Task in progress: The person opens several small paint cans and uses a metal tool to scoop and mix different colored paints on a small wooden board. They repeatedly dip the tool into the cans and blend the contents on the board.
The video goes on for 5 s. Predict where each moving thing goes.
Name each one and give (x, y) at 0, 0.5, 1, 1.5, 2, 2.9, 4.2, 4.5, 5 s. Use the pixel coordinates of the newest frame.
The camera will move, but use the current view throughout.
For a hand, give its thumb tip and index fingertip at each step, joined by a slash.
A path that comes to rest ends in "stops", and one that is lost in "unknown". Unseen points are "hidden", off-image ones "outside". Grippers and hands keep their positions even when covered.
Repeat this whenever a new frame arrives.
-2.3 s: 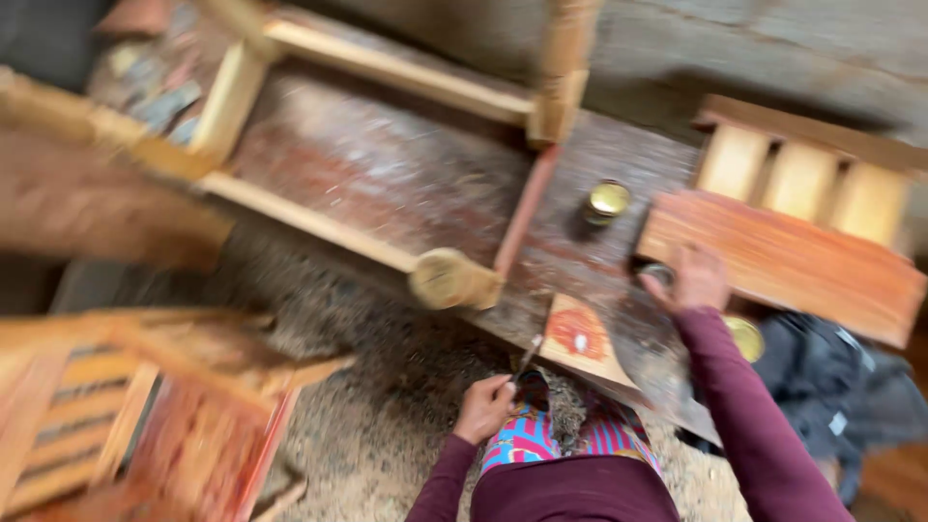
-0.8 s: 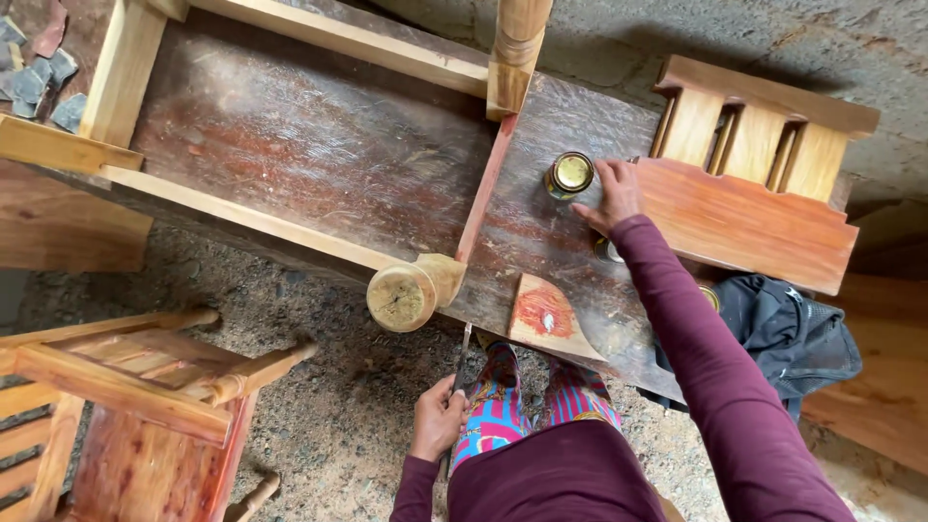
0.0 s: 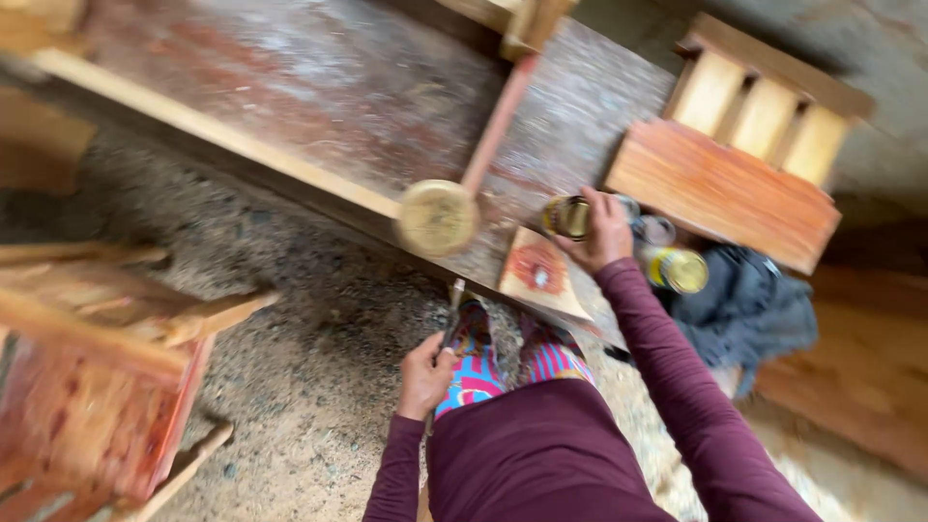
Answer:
thin metal mixing tool: (451, 316) (473, 317) (484, 319) (483, 321) (486, 323) (490, 324) (516, 325) (517, 324) (529, 315)
can of dark red paint: (568, 218) (617, 268) stops
gold lid of the dark red paint can: (577, 218) (621, 269) (619, 269) (619, 269) (627, 266) (612, 268) (590, 258) stops
yellow-labelled paint can: (676, 270) (676, 270) (676, 270) (676, 270) (676, 270) (676, 270) (659, 255) (653, 253) (649, 253)
gold lid of the yellow can: (684, 271) (684, 271) (684, 271) (684, 271) (684, 271) (684, 271) (667, 254) stops
left hand: (451, 350)/(457, 335) (468, 348)/(473, 330) (475, 351)/(484, 331) (476, 351)/(484, 333) (478, 353)/(486, 332) (482, 353)/(487, 333) (510, 355)/(517, 337) (514, 354)/(518, 336) (527, 341)/(530, 326)
right hand: (558, 236)/(583, 185) (592, 287)/(625, 246) (593, 276)/(626, 261) (599, 275)/(627, 267) (622, 273)/(630, 260) (592, 280)/(622, 260) (638, 261)/(664, 241) (639, 262)/(665, 243) (637, 270)/(658, 245)

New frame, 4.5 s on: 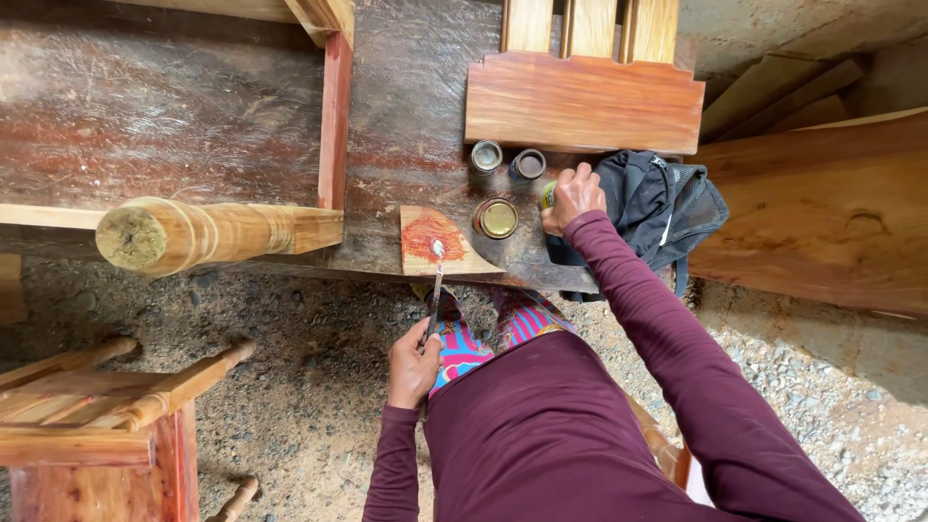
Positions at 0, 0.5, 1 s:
thin metal mixing tool: (434, 304) (442, 292) (449, 273)
left hand: (435, 335)/(439, 316) (444, 320)/(448, 303) (453, 295)/(454, 280)
right hand: (553, 207)/(573, 181) (553, 216)/(565, 185) (468, 211)/(479, 190)

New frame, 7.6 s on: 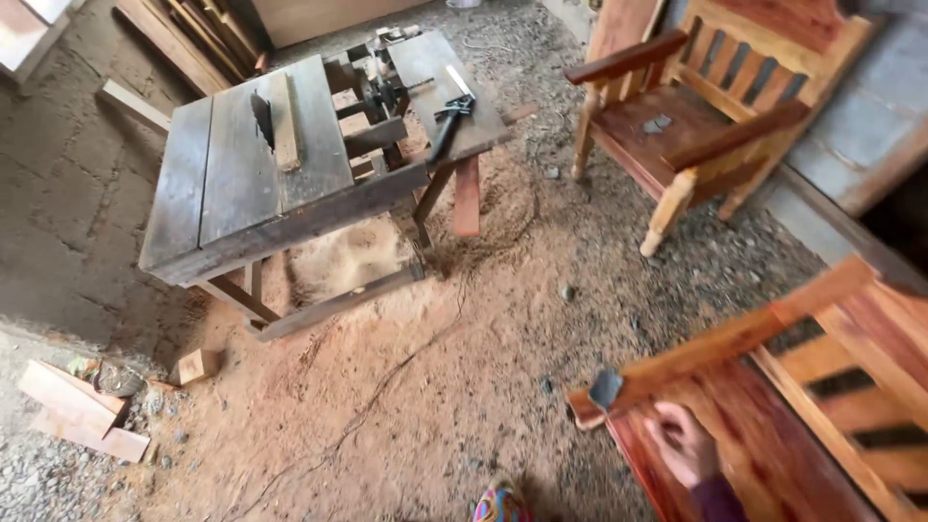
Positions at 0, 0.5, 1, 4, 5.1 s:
thin metal mixing tool: hidden hidden (425, 246) (565, 188) (462, 372)
right hand: (652, 424)/(661, 408) (526, 198)/(531, 196) (538, 28)/(546, 32) (498, 69)/(480, 78) (321, 349)/(319, 351)

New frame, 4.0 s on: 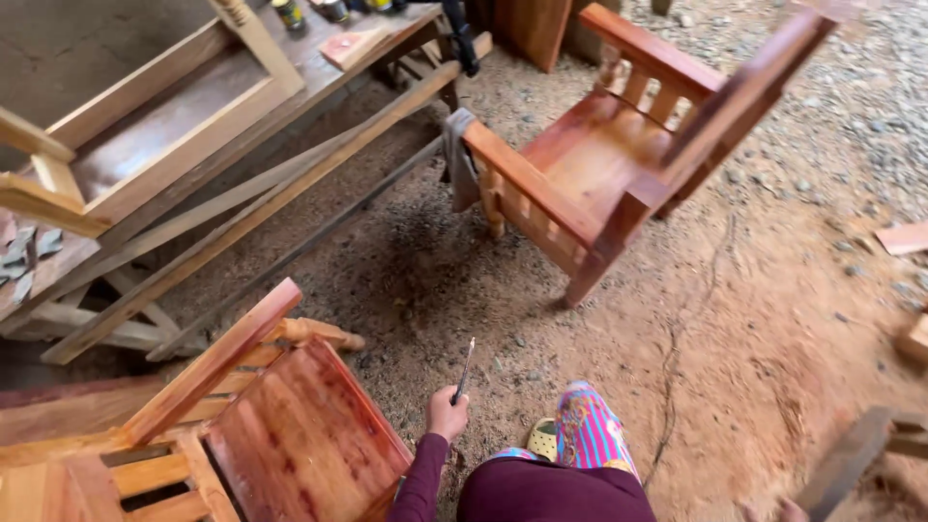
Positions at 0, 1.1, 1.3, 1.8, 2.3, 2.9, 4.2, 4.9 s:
thin metal mixing tool: (464, 371) (381, 209) (379, 178) (369, 135) (385, 113) (393, 97) (388, 98) (388, 109)
yellow-labelled paint can: hidden (377, 14) (377, 14) (377, 14) (394, 35) (399, 52) (408, 59) (411, 70)
gold lid of the yellow can: hidden (373, 3) (373, 3) (373, 3) (387, 21) (390, 33) (396, 30) (401, 42)
left hand: (468, 394)/(464, 402) (378, 218)/(381, 218) (376, 195)/(375, 194) (367, 146)/(366, 144) (382, 121)/(378, 120) (393, 111)/(391, 99) (384, 111)/(381, 104) (383, 121)/(381, 115)
right hand: (718, 486)/(736, 465) (463, 142)/(468, 141) (453, 121)/(462, 119) (444, 93)/(447, 87) (438, 93)/(422, 71) (424, 107)/(424, 87) (421, 101)/(419, 74) (421, 99)/(427, 80)

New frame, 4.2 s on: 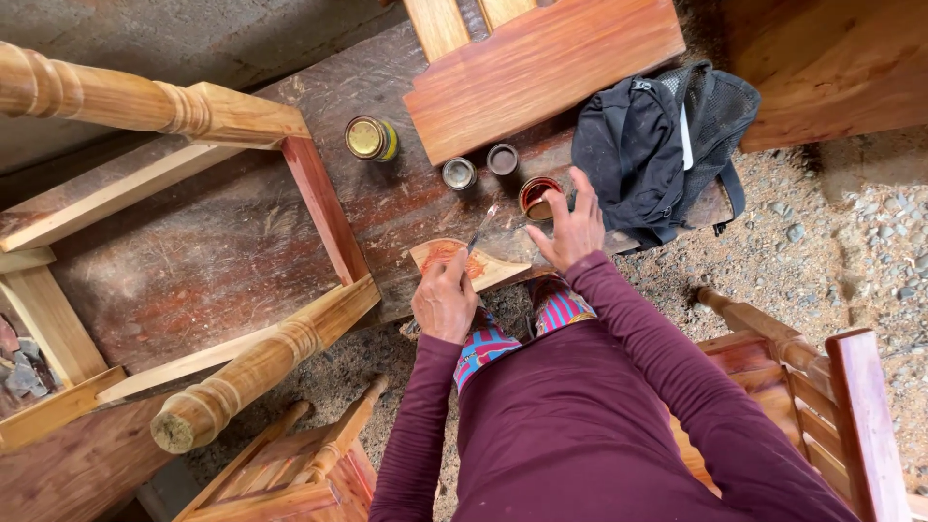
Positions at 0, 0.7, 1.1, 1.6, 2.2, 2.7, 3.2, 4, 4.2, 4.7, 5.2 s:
thin metal mixing tool: (477, 235) (471, 269) (461, 275) (457, 275) (459, 285) (447, 283) (440, 298) (416, 280) (409, 275) (375, 194) (377, 151)
can of dark red paint: (371, 139) (371, 139) (371, 139) (371, 139) (371, 139) (371, 139) (371, 139) (364, 97) (377, 121) (394, 141) (394, 141)
gold lid of the dark red paint can: (364, 136) (364, 136) (364, 136) (364, 136) (364, 136) (364, 136) (364, 136) (334, 111) (326, 105) (322, 78) (430, 95)
yellow-labelled paint can: (539, 199) (536, 199) (536, 199) (536, 193) (534, 186) (503, 135) (377, 8) (389, 24) stops
gold lid of the yellow can: (541, 210) (538, 228) (532, 203) (531, 195) (531, 185) (497, 126) outside (381, 13) stops
left hand: (462, 273)/(462, 248) (455, 301)/(456, 281) (446, 309)/(445, 288) (442, 311)/(442, 289) (452, 308)/(449, 290) (445, 313)/(439, 298) (444, 329)/(435, 315) (418, 313)/(411, 296) (412, 307)/(404, 291) (374, 246)/(360, 220) (374, 168)/(378, 176)
right hand: (530, 229)/(548, 195) (531, 226)/(556, 211) (533, 201)/(555, 170) (528, 200)/(557, 159) (530, 212)/(542, 147) (511, 161)/(504, 94) (391, 49)/outside (396, 118)/(381, 89) (402, 133)/(389, 104) (413, 96)/(407, 80) (501, 119)/(493, 106)

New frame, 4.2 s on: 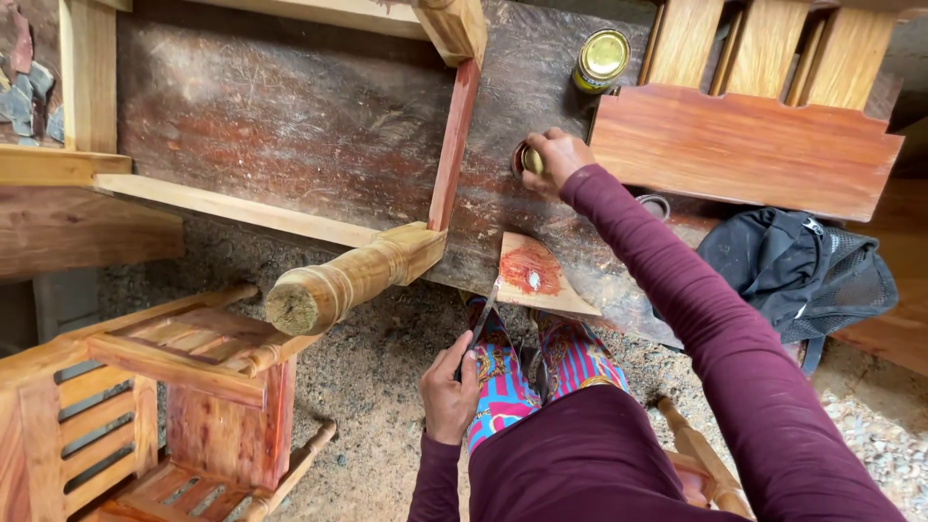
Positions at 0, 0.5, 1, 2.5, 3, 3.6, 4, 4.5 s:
thin metal mixing tool: (480, 322) (501, 239) (515, 192) (495, 214) (502, 225) (510, 225) (512, 226) (507, 248)
can of dark red paint: (528, 161) (534, 191) stops
gold lid of the dark red paint can: (534, 160) (576, 167) (626, 244) (634, 262) (616, 243) (614, 228) (551, 349) hidden
left hand: (469, 354)/(467, 332) (469, 283)/(474, 254) (503, 204)/(501, 213) (471, 237)/(472, 229) (479, 255)/(484, 244) (490, 259)/(492, 244) (492, 261)/(493, 246) (487, 281)/(490, 264)
right hand: (531, 174)/(534, 139) (580, 168)/(579, 146) (643, 243)/(639, 223) (648, 265)/(645, 245) (632, 244)/(626, 222) (631, 231)/(625, 210) (559, 363)/(551, 340) (542, 333)/(553, 287)

